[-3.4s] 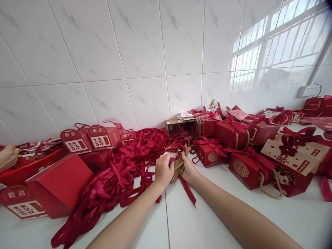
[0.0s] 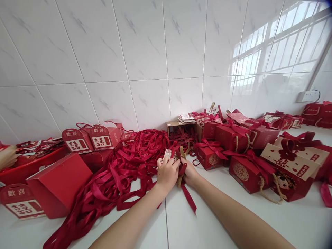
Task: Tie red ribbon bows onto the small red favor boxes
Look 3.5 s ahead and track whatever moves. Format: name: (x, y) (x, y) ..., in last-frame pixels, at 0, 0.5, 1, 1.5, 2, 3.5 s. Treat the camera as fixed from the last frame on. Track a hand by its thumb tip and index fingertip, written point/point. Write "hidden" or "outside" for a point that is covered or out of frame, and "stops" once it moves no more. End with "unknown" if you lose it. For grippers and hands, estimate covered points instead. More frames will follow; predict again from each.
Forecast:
stack of white and red printed cards: (167, 156) (166, 160) (178, 157) (182, 155) (181, 156) (174, 168)
bundle of maroon and gold leather straps: (182, 165) (183, 165) (190, 160) (192, 160) (191, 161) (182, 162)
left hand: (178, 163)/(181, 161) (177, 167)/(182, 163) (171, 161)/(171, 151) (150, 162)/(150, 165) (150, 159)/(154, 154) (174, 164)/(178, 167)
right hand: (178, 156)/(178, 156) (178, 157)/(178, 160) (185, 153)/(185, 152) (188, 154)/(186, 152) (187, 154)/(185, 152) (180, 155)/(179, 158)

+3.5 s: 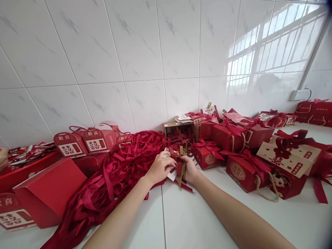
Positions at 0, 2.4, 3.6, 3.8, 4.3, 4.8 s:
stack of white and red printed cards: (171, 169) (181, 153) (173, 165) (172, 167) (173, 171) (181, 154)
bundle of maroon and gold leather straps: (179, 164) (191, 156) (183, 161) (182, 162) (180, 162) (187, 158)
left hand: (171, 166)/(176, 169) (158, 158)/(157, 157) (155, 147)/(156, 142) (169, 157)/(173, 152) (178, 169)/(181, 168) (154, 159)/(154, 159)
right hand: (177, 156)/(176, 159) (187, 152)/(188, 154) unknown

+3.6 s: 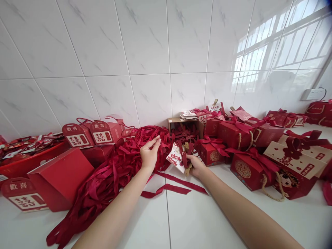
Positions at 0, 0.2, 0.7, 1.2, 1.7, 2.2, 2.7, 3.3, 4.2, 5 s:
stack of white and red printed cards: (177, 160) (175, 162) (177, 166) (185, 149) (180, 154) (177, 163) (170, 165) (227, 109) (241, 98) (232, 102)
bundle of maroon and gold leather straps: (187, 157) (185, 157) (184, 157) (192, 154) (190, 151) (185, 157) (178, 160) (238, 116) (259, 105) (248, 109)
left hand: (160, 141)/(160, 136) (174, 152)/(178, 147) (182, 164)/(185, 163) (158, 153)/(158, 153) (156, 142)/(157, 144) (180, 152)/(182, 152) (175, 155)/(168, 145) (157, 160)/(158, 154) (156, 156)/(158, 151) (155, 158)/(154, 155)

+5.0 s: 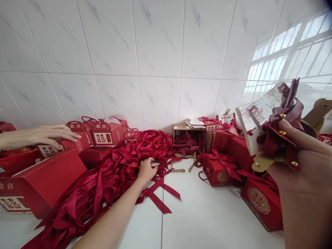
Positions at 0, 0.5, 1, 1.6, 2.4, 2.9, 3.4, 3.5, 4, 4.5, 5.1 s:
stack of white and red printed cards: (257, 119) hidden hidden (170, 141) (193, 142) (197, 140) (179, 154) (164, 173) (154, 189) (195, 140) (187, 147)
bundle of maroon and gold leather straps: (282, 131) hidden hidden (195, 161) (215, 141) (218, 141) (197, 151) (186, 163) (180, 172) (218, 142) (205, 148)
maroon leather strap with stud: hidden hidden hidden hidden (175, 160) (163, 159) (170, 169) (172, 164) (170, 157) hidden hidden
gold leather strap: (177, 171) (177, 171) (177, 171) (177, 171) (177, 171) (177, 171) (177, 171) (177, 171) (173, 173) (169, 176) (164, 137)
left hand: (156, 166)/(155, 163) (157, 161)/(159, 161) (163, 139)/(162, 145) (185, 169)/(185, 178) (161, 162)/(163, 158) (160, 147)/(157, 152) (175, 150)/(175, 150) (174, 146)/(176, 145) (170, 145)/(172, 139) (169, 187)/(166, 182) (168, 141)/(167, 138)

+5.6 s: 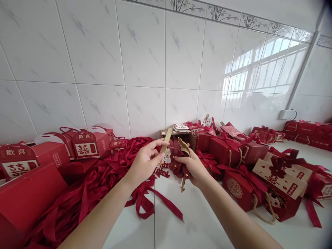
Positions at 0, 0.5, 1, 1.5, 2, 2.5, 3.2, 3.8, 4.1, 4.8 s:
stack of white and red printed cards: (164, 164) (164, 155) (161, 167) (164, 171) (166, 177) (168, 178) (157, 160) (182, 126) stops
bundle of maroon and gold leather straps: (181, 158) (181, 158) (172, 173) (164, 171) (158, 170) (154, 172) (170, 166) (182, 165) (182, 167) (178, 152)
gold leather strap: (167, 140) (172, 151) (171, 167) (169, 168) (170, 169) (169, 172) (172, 167) (173, 167) (174, 167) hidden
left hand: (166, 153)/(169, 142) (165, 165)/(175, 146) (163, 185)/(174, 165) (167, 195)/(166, 171) (164, 183)/(158, 169) (163, 174)/(166, 176) (153, 163)/(154, 161) (179, 133)/(179, 124) (158, 168)/(159, 158) (155, 186)/(161, 183)
right hand: (174, 157)/(177, 146) (173, 157)/(174, 144) (167, 171)/(170, 164) (169, 174)/(174, 164) (170, 171)/(177, 162) (169, 174)/(173, 172) (172, 169)/(173, 169) stops

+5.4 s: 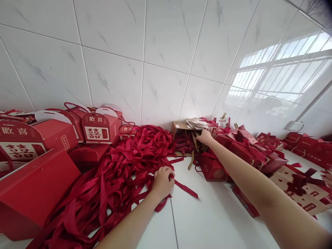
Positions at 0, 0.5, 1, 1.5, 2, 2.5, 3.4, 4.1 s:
bundle of maroon and gold leather straps: (194, 141) (192, 149) (191, 139) (191, 141) stops
left hand: (169, 179)/(175, 178) (169, 179)/(175, 178) (169, 180)/(174, 178) (169, 180)/(174, 179) (170, 179)/(175, 179) (170, 178)/(174, 178) (159, 188)/(156, 179) unknown
right hand: (195, 136)/(197, 134) (194, 161)/(195, 158) (194, 142)/(196, 139) (193, 140)/(194, 137) (180, 164)/(180, 160) unknown

